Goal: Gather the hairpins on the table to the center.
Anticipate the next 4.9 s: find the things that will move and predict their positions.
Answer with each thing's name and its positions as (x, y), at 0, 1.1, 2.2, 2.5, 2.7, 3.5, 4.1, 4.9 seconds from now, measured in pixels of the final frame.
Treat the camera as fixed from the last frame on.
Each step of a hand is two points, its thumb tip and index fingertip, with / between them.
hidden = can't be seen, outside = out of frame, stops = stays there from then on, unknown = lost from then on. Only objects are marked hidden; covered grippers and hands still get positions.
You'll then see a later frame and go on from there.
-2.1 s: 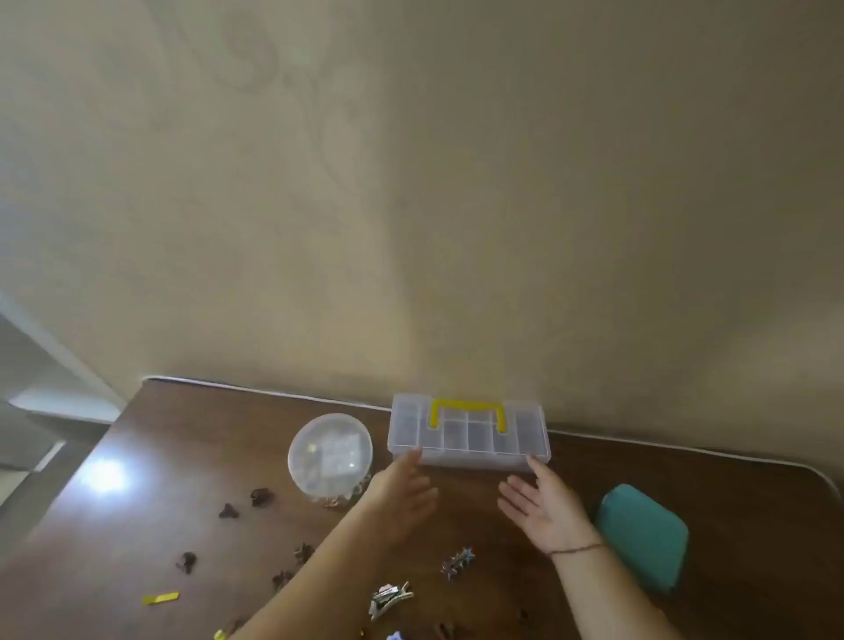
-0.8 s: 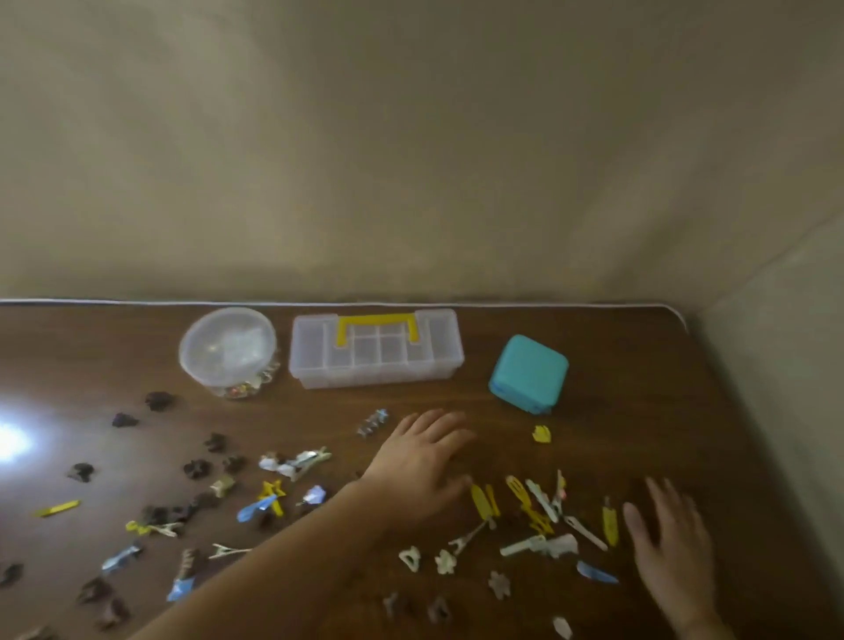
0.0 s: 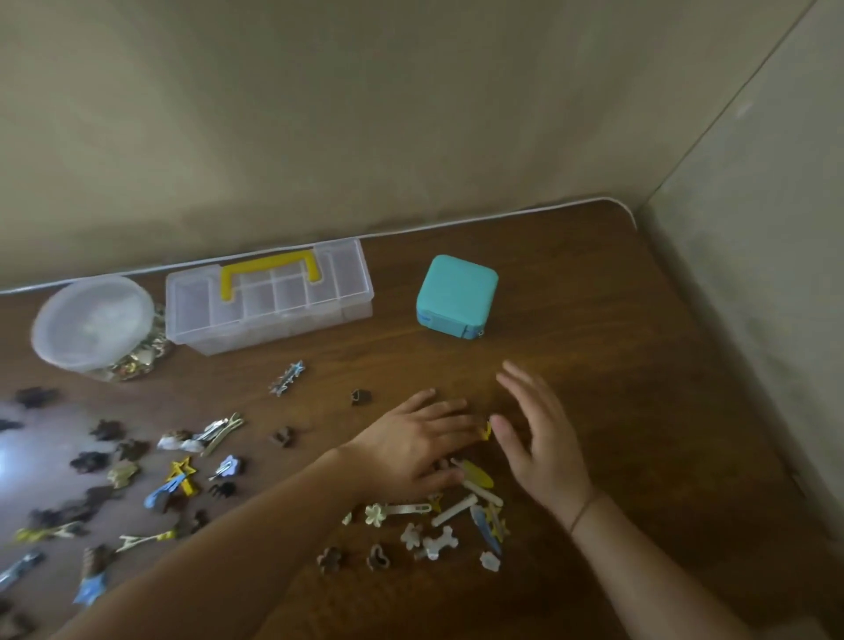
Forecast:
pile of assorted hair clips: (290, 501) (218, 541) (192, 540) (193, 553) (192, 565) (248, 560) (309, 532) (327, 532)
yellow bar hair clip: outside outside outside outside outside (53, 527) (145, 523) (136, 534)
yellow star hair clip: (182, 474) (182, 474) (221, 540) stops
left hand: (465, 466)/(484, 430) (329, 546)/(343, 501) (114, 442)/(131, 398) (0, 417)/(22, 374) (42, 462)/(66, 411) outside (169, 618)/(160, 539) (71, 536)/(88, 480)
right hand: (494, 409)/(494, 373) (304, 602)/(324, 527) (133, 500)/(153, 443) (37, 471)/(52, 416) (50, 495)/(63, 440) (203, 526)/(238, 466) (275, 599)/(309, 515) outside

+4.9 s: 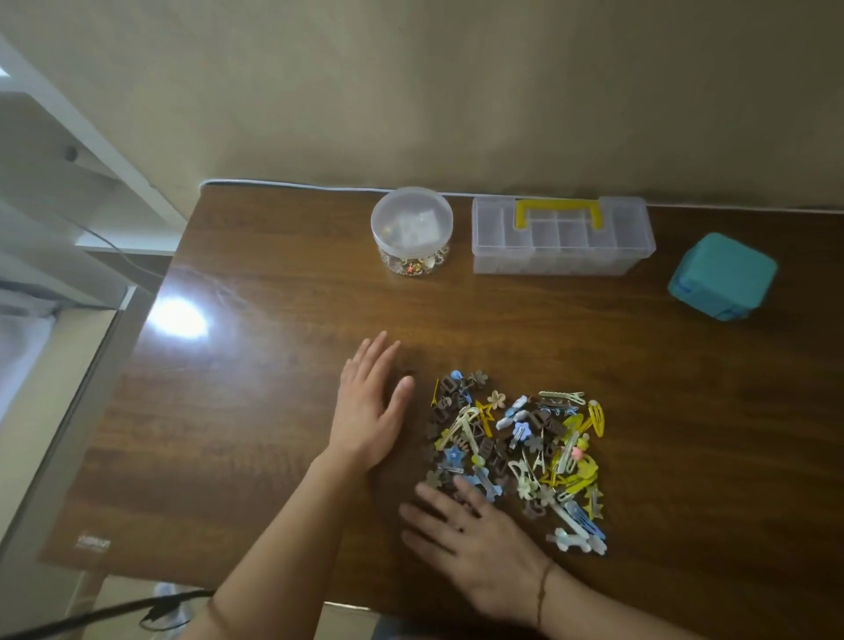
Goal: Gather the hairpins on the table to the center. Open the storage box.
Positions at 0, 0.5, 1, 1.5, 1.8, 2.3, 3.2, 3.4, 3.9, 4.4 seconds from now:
clear storage box with yellow handle: (562, 235) (562, 235) (562, 235) (562, 235) (562, 235) (559, 227) (535, 325) (537, 328) (546, 333) (535, 348)
pile of assorted hair clips: (514, 455) (522, 457) (518, 451) (516, 487) (521, 506) (513, 484) stops
left hand: (406, 374)/(397, 341) (487, 454)/(470, 393) (500, 418)/(481, 362) (529, 453)/(511, 395) (526, 445)/(511, 389) (512, 231)/(515, 264) (475, 336)/(495, 368) (480, 338)/(501, 369) (478, 256)/(504, 292) (482, 331)/(478, 304)
right hand: (444, 564)/(408, 530) (534, 549)/(572, 469) (553, 430)/(565, 381) (518, 475)/(520, 410) (534, 474)/(530, 417) (611, 230)/(587, 262) (603, 343)/(573, 364) (638, 357)/(623, 371) (633, 368)/(628, 355) (630, 381)/(628, 370)

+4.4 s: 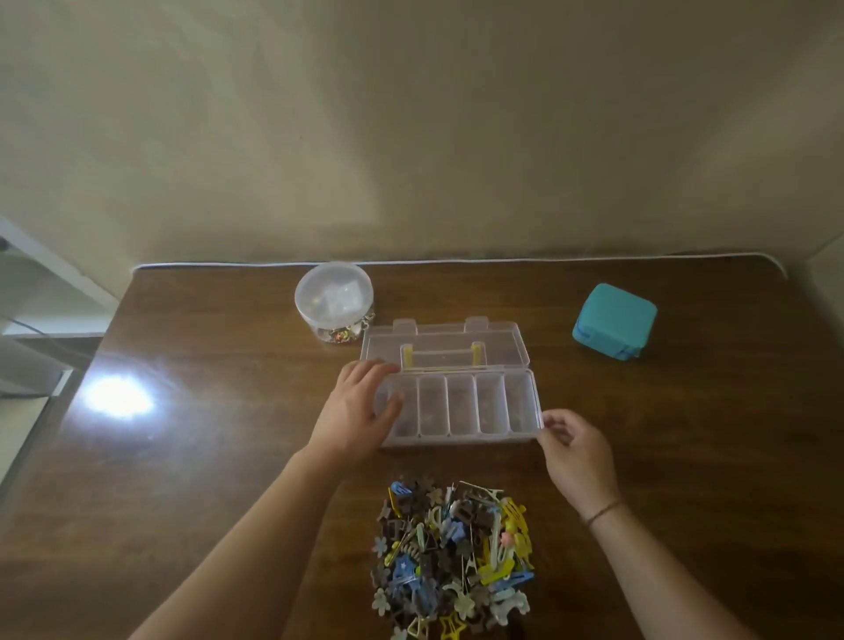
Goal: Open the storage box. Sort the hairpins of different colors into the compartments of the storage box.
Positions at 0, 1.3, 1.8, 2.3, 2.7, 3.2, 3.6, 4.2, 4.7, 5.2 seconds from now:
clear storage box with yellow handle: (455, 402) (456, 430) stops
cream bar hair clip: hidden (365, 524) (325, 540) (325, 540) (325, 540) (325, 540) (325, 540) (325, 540) hidden hidden
yellow bar hair clip: hidden hidden (377, 539) (386, 525) (374, 537) (348, 499) (348, 499) hidden hidden hidden
blue snap hair clip: (400, 490) (400, 490) (400, 490) (400, 490) (400, 490) (400, 490) (391, 486) (374, 478) (365, 475) (365, 475)
cream hair clip with yellow beads: hidden (373, 603) (373, 603) (373, 603) (373, 603) (373, 603) (373, 603) (373, 603) (373, 603) (366, 580)
left hand: (399, 393)/(396, 367) (359, 451)/(372, 423) (340, 430)/(357, 417) (339, 430)/(356, 413) (341, 430)/(357, 413) (346, 438)/(360, 419) (344, 435)/(360, 417) (345, 443)/(361, 422) (344, 436)/(360, 416) (344, 434)/(358, 417)
right hand: (538, 427)/(535, 417) (372, 503)/(380, 503) (369, 540)/(364, 537) (366, 558)/(358, 521) (375, 554)/(370, 543) (379, 535)/(371, 539) (401, 514)/(387, 503) (351, 517)/(351, 505) (376, 581)/(365, 569) (379, 578)/(373, 584)

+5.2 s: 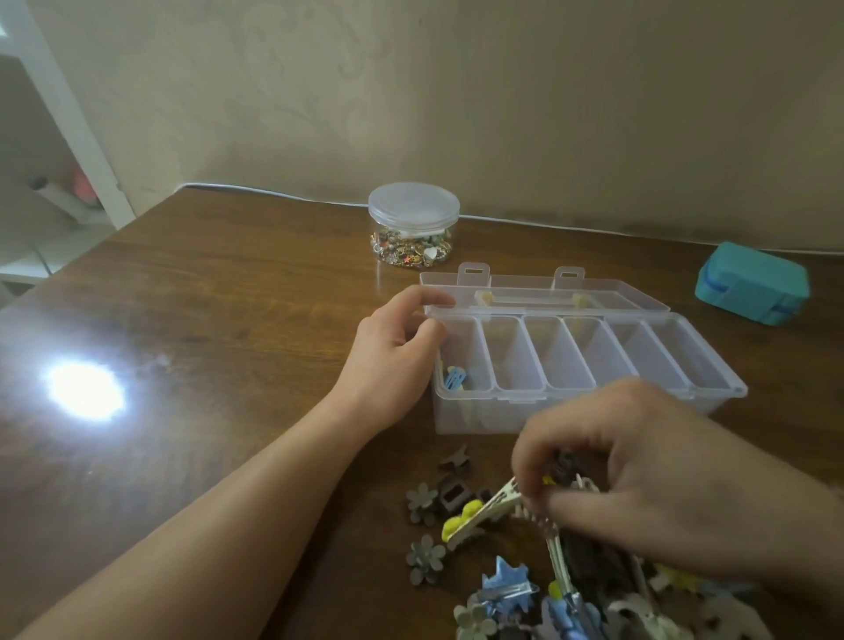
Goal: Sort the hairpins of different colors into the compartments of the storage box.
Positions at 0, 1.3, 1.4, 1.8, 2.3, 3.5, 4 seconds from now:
cream hair clip with yellow beads: (481, 513) (448, 373) (448, 373) (448, 373) (448, 373) hidden hidden
yellow star hair clip: (551, 490) (551, 490) (551, 490) (555, 493) (538, 494) (454, 367) (454, 367)
pale green hair clip with yellow tip: (555, 549) (555, 549) (555, 549) (555, 549) (555, 549) (542, 552) (537, 494)
right hand: (517, 495)/(515, 495) (566, 486)/(526, 470) (562, 485)/(525, 455) (560, 477)/(548, 467) (545, 472)/(547, 472) (494, 549)/(502, 483) (526, 473)/(533, 468)

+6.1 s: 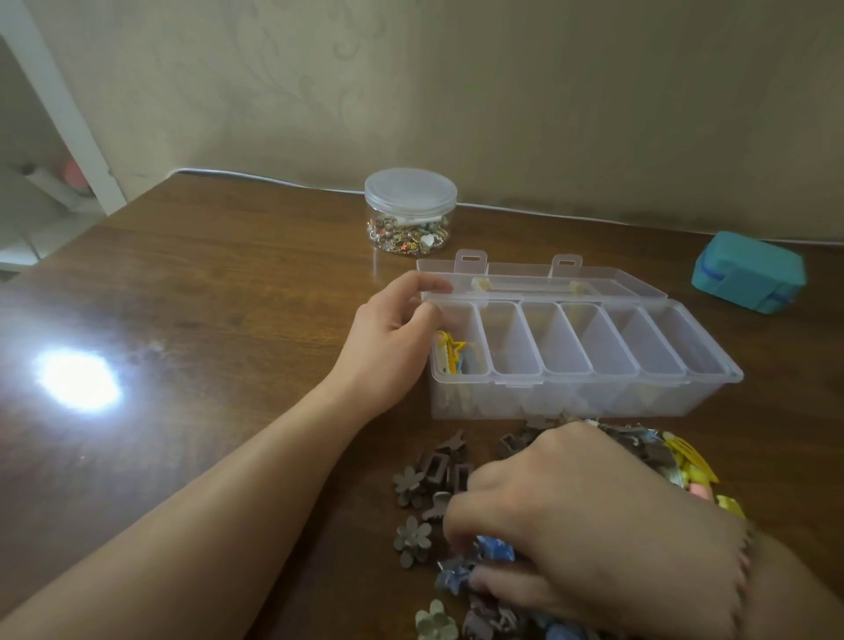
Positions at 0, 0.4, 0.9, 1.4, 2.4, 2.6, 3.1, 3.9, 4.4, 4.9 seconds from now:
small blue decorated metal hair clip: hidden (467, 326) (451, 348) (451, 348) hidden hidden hidden hidden hidden hidden
blue bone-shaped hair clip: (583, 621) (583, 621) (583, 621) (566, 537) (449, 352) stops
yellow snap hair clip: (691, 458) (691, 458) (691, 458) (691, 458) (691, 458) (681, 453) (563, 306) (458, 363) hidden hidden
white hair clip with pink bead: hidden hidden hidden hidden hidden hidden hidden (687, 516) (714, 464) (488, 365)

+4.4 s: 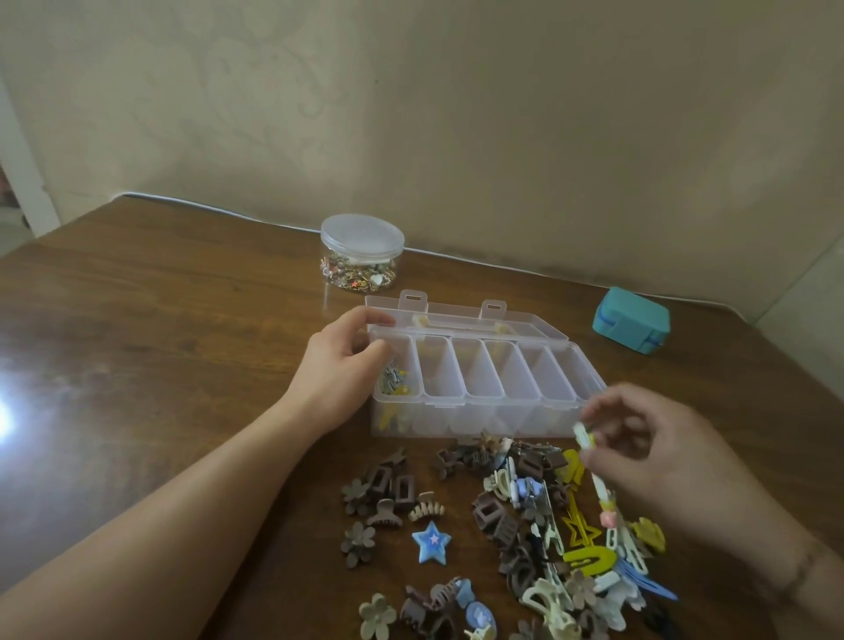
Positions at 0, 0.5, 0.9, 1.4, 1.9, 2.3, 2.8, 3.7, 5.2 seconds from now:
white hair clip with pink bead: (592, 462) (427, 387) hidden hidden hidden hidden hidden hidden hidden
yellow star hair clip: (579, 523) (579, 523) (579, 523) (561, 501) (573, 459) (444, 387) (429, 388) (429, 388) hidden
pale green snap hair clip: hidden (556, 536) (556, 536) (556, 536) (556, 536) (556, 536) (556, 530) (431, 383) (431, 383)
right hand: (575, 458)/(575, 430) (462, 334)/(468, 337) (566, 520)/(576, 512) (568, 508)/(555, 481) (551, 465)/(562, 456) (457, 370)/(462, 371) (538, 529)/(557, 520) (606, 528)/(606, 511) (592, 512)/(615, 505)

